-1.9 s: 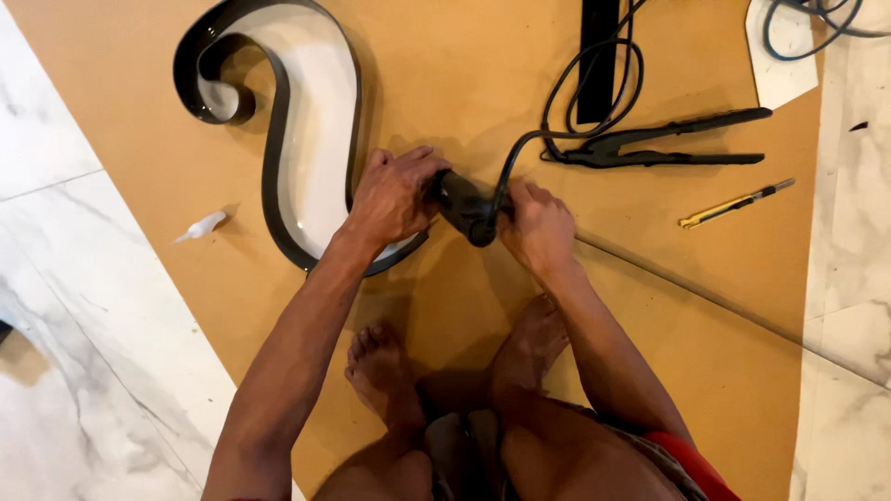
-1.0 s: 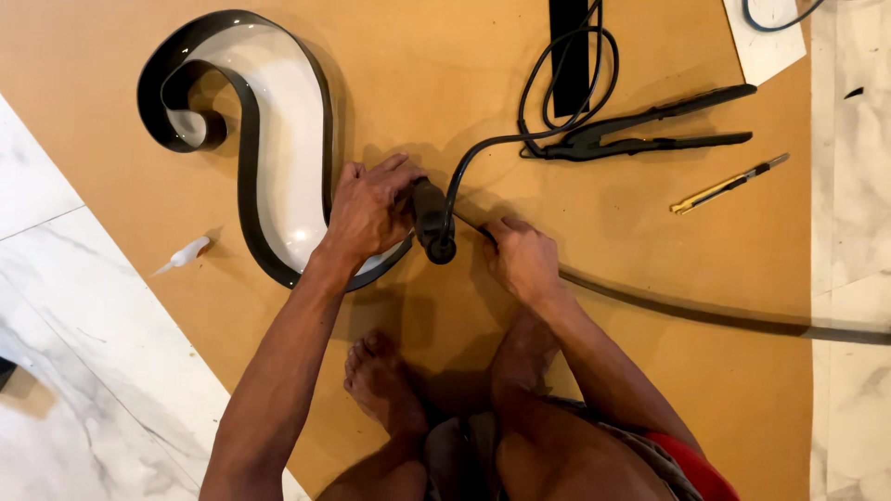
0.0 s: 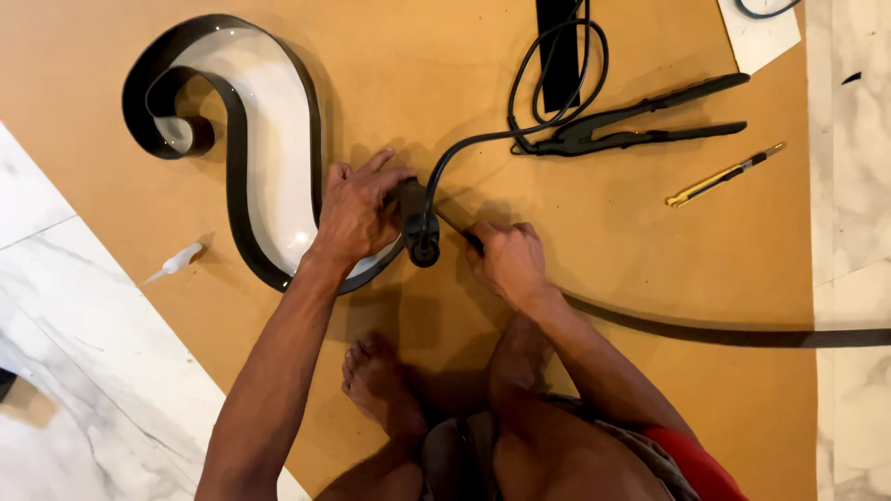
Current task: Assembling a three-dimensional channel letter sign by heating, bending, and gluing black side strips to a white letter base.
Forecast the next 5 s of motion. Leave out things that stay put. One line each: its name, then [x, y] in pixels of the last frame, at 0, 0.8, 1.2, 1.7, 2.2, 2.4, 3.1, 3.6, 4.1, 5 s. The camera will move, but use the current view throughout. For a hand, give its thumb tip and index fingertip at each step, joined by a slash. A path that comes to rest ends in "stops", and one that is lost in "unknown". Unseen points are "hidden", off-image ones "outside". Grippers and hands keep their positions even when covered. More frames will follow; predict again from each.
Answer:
white curved channel letter with black sides: [278, 164] [282, 165] [282, 163] [282, 164] [283, 165] [283, 166] [282, 168] [277, 168] [281, 172] [300, 188]
long black side strip: [654, 327] [644, 324] [640, 319] [641, 321] [643, 323] [643, 330] [668, 296] [663, 307] [663, 307] [638, 317]
black hair straightener with white plates: [418, 223] [403, 235] [405, 236] [408, 232] [407, 229] [408, 228] [414, 223] [430, 214] [471, 32] [478, 32]
left hand: [396, 205]/[411, 179] [402, 205]/[415, 177] [402, 206]/[416, 175] [402, 203]/[419, 173] [403, 208]/[416, 176] [403, 209]/[417, 175] [403, 207]/[418, 177] [409, 215]/[406, 162] [401, 296]/[342, 265] [409, 282]/[411, 271]
right hand: [468, 249]/[474, 237] [469, 249]/[475, 238] [467, 248]/[474, 237] [462, 250]/[469, 238] [466, 245]/[471, 234] [464, 249]/[468, 238] [409, 224]/[411, 177] [410, 225]/[405, 178] [449, 103]/[503, 11] [473, 210]/[467, 193]

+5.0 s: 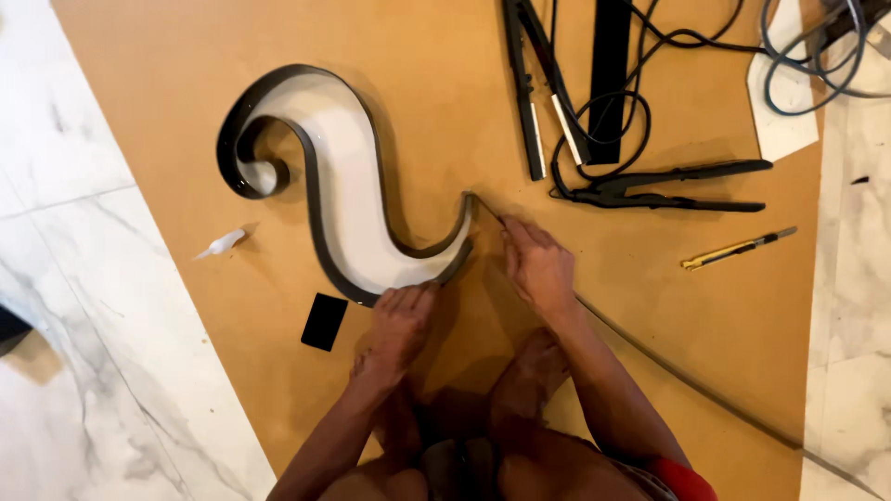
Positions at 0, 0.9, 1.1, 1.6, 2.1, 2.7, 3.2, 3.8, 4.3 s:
white curved channel letter with black sides: [349, 192] [372, 256] [383, 263] [384, 263] [383, 259] [381, 257] [382, 250] stops
long black side strip: [654, 359] [651, 345] [648, 340] [650, 311] [652, 298] [642, 301] [641, 308] [650, 292] [644, 291]
left hand: [433, 296]/[436, 286] [433, 295]/[432, 272] [316, 245]/[273, 201] [287, 229]/[287, 220] [278, 236]/[278, 220] [433, 243]/[433, 187] [462, 247]/[467, 222] [458, 247]/[477, 220] [465, 253]/[474, 237]
right hand: [505, 238]/[501, 221] [469, 242]/[500, 194] [472, 237]/[503, 191] [484, 223]/[500, 178] [496, 213]/[501, 180] [490, 208]/[496, 187] stops

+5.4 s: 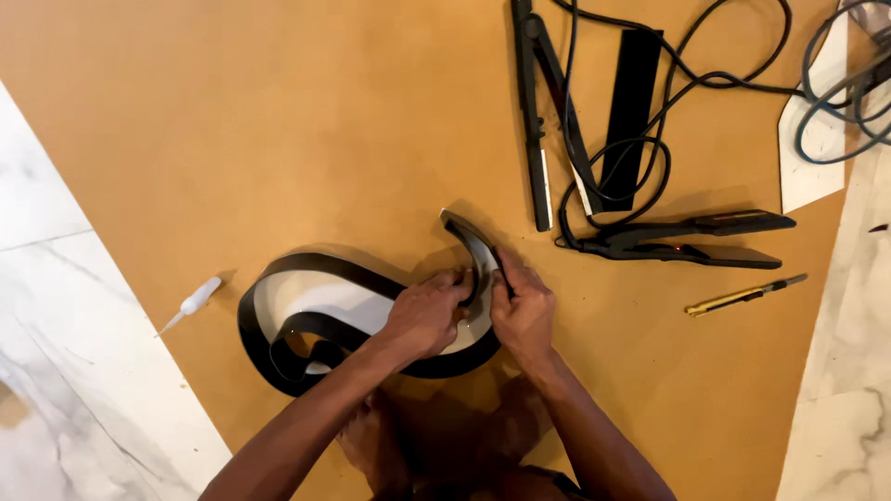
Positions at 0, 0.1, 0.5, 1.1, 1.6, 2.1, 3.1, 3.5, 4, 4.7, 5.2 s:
white curved channel letter with black sides: [369, 312] [368, 312] [368, 311] [367, 311] [372, 321] [367, 307] [350, 269] [352, 265] [343, 267] [270, 493] outside
long black side strip: hidden hidden hidden hidden hidden hidden [563, 463] [532, 442] [552, 419] outside hidden
left hand: [459, 309]/[471, 299] [459, 309]/[472, 297] [463, 311]/[470, 294] [463, 310]/[464, 292] [480, 364]/[480, 338] [494, 380]/[489, 358] [529, 342]/[477, 295] [514, 349]/[495, 291] [547, 363]/[496, 300] outside outside
right hand: [499, 272]/[500, 247] [497, 273]/[499, 247] [488, 264]/[490, 241] [490, 263]/[491, 244] [494, 259]/[492, 243] [487, 239]/[486, 218] [498, 203]/[498, 172] [499, 195]/[498, 161] [497, 192]/[497, 153] [591, 425]/[588, 389] unknown

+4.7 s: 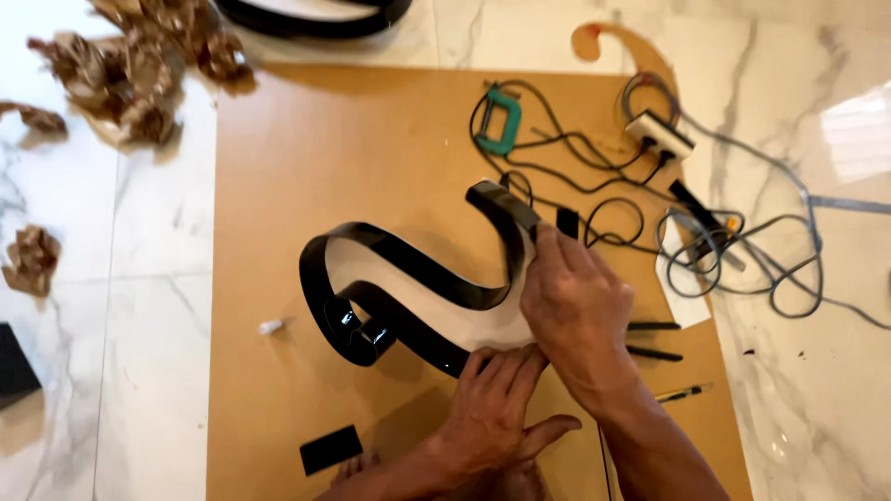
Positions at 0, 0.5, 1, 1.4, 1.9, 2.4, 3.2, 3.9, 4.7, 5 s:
white curved channel letter with black sides: [415, 295] [398, 320] [400, 395] [426, 435] [454, 394] [449, 387] [453, 358] [467, 335] [461, 337] [454, 336]
long black side strip: [603, 452] [467, 220] [592, 332] [537, 302] [500, 286] [493, 275] [388, 225] [360, 222] [325, 244] [296, 259]
left hand: [585, 423]/[544, 353] [560, 424]/[530, 386] [390, 364]/[354, 284] [378, 390]/[371, 316] [356, 409]/[341, 329] [324, 447]/[296, 384] [365, 426]/[337, 408] [390, 411]/[361, 406] [388, 414]/[359, 427] [387, 426]/[359, 439]
right hand: [546, 248]/[544, 224] [514, 246]/[508, 210] [421, 315]/[408, 278] [381, 370]/[369, 349] [373, 386]/[370, 374] [336, 456]/[343, 445] [364, 421]/[378, 429] [381, 399]/[393, 403] [378, 413]/[392, 415] [365, 428]/[383, 430]

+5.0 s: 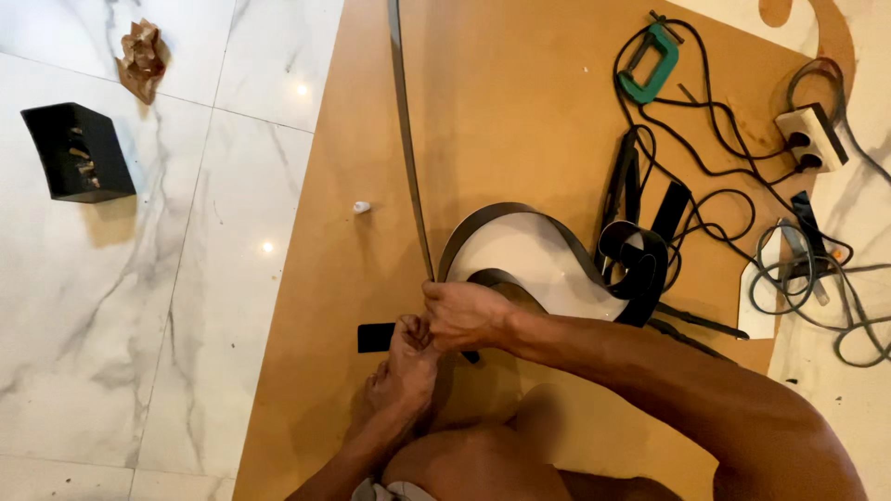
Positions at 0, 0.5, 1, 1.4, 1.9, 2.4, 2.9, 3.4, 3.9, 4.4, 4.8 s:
white curved channel letter with black sides: [546, 267] [515, 268] [488, 263] [482, 262] [485, 262] [488, 261] [489, 261] [500, 254] [509, 216] [513, 221] [511, 203]
long black side strip: [408, 139] [335, 165] [301, 166] [312, 167] [300, 173] [305, 180] [313, 173] [317, 159] [285, 153] [308, 168] [323, 171]
left hand: [450, 330]/[419, 333] [418, 351]/[389, 369] [405, 344]/[380, 362] [411, 336]/[386, 350] [414, 324]/[410, 323] [416, 324]/[394, 336] [413, 325]/[400, 335] [429, 342]/[407, 315] [435, 295]/[443, 292] [460, 303]/[447, 308] [459, 287]/[448, 291]
right hand: [440, 326]/[455, 333] [417, 350]/[435, 351] [393, 329]/[408, 336] [396, 323]/[409, 327] [394, 318]/[412, 320] [406, 312]/[410, 312] [398, 316]/[417, 323] [412, 320]/[422, 332] [447, 318]/[447, 317] [469, 312]/[471, 313] [488, 310]/[494, 298]

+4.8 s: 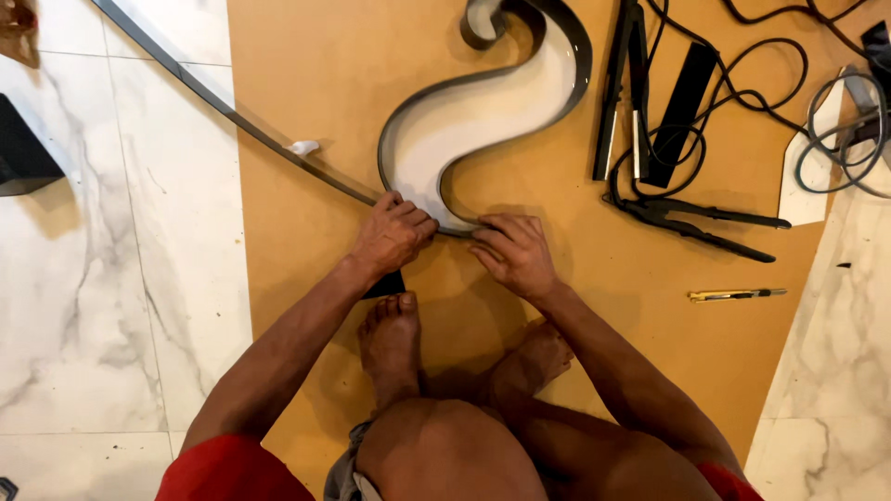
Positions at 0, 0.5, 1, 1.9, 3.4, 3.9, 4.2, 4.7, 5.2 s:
white curved channel letter with black sides: [477, 114] [475, 96] [492, 89] [482, 67] [467, 71] [468, 71] [468, 68] [471, 69] [475, 65]
long black side strip: [237, 118] [235, 115] [227, 101] [255, 100] [252, 109] stops
left hand: [434, 226]/[423, 232] [437, 212]/[428, 220] [452, 210]/[443, 216] [461, 181]/[451, 196] [456, 186]/[448, 196] [459, 187]/[448, 196] [460, 187]/[447, 196] [459, 191]/[448, 197] [457, 195]/[449, 196]
right hand: [469, 247]/[472, 233] [457, 223]/[459, 219] [469, 216]/[471, 203] [517, 187]/[520, 168] [486, 188]/[482, 188] [482, 193]/[472, 190] [491, 197]/[475, 193] [487, 198]/[474, 194] [503, 186]/[500, 181]

